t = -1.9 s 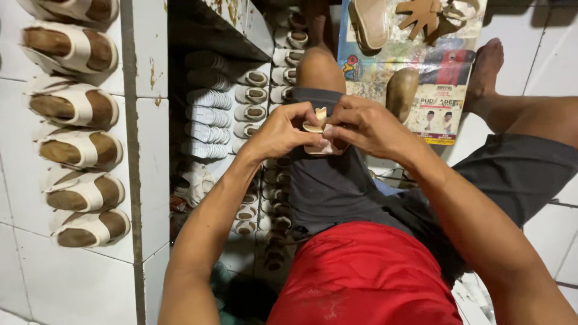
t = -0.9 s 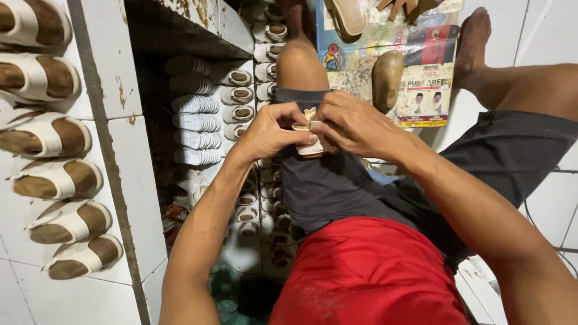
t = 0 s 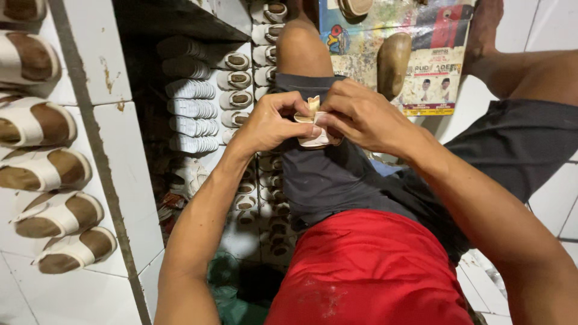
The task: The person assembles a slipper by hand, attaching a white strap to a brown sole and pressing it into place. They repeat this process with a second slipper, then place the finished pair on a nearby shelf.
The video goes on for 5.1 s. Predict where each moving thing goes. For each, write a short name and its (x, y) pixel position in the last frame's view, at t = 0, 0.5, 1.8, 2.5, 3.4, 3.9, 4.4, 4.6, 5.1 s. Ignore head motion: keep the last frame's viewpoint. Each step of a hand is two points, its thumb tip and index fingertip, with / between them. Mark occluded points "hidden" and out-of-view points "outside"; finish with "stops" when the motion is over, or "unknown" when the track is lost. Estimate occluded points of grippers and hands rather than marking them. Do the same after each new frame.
white strapped sandal on a brown shoe last: (315, 126) (323, 126) (328, 147) (363, 97) (372, 94) (383, 119) (331, 114) (330, 118) (332, 128)
left hand: (315, 133)/(308, 122) (321, 141)/(313, 128) (319, 168)/(309, 160) (321, 121)/(355, 113) (328, 119)/(369, 111) (337, 132)/(327, 129) (321, 132)/(313, 125) (318, 135)/(311, 129) (319, 145)/(320, 131)
right hand: (322, 123)/(326, 113) (323, 131)/(323, 99) (322, 130)/(319, 123) (353, 60)/(346, 66) (362, 61)/(366, 72) (378, 126)/(376, 73) (332, 102)/(328, 90) (326, 103)/(328, 94) (347, 138)/(331, 124)

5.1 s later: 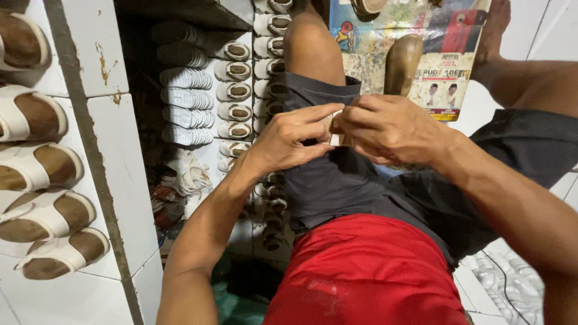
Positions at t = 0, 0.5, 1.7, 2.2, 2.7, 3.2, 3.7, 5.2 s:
white strapped sandal on a brown shoe last: (341, 131) (348, 120) (382, 78) (380, 89) (388, 101) (411, 119) (404, 129) (383, 105)
left hand: (326, 147)/(329, 133) (336, 140)/(331, 123) (358, 42)/(404, 42) (356, 58)/(397, 62) (367, 70)/(410, 67) (404, 119)/(418, 72) (394, 126)/(415, 86) (360, 86)/(401, 80)
right hand: (356, 142)/(342, 126) (372, 102)/(369, 78) (558, 291)/outside unknown

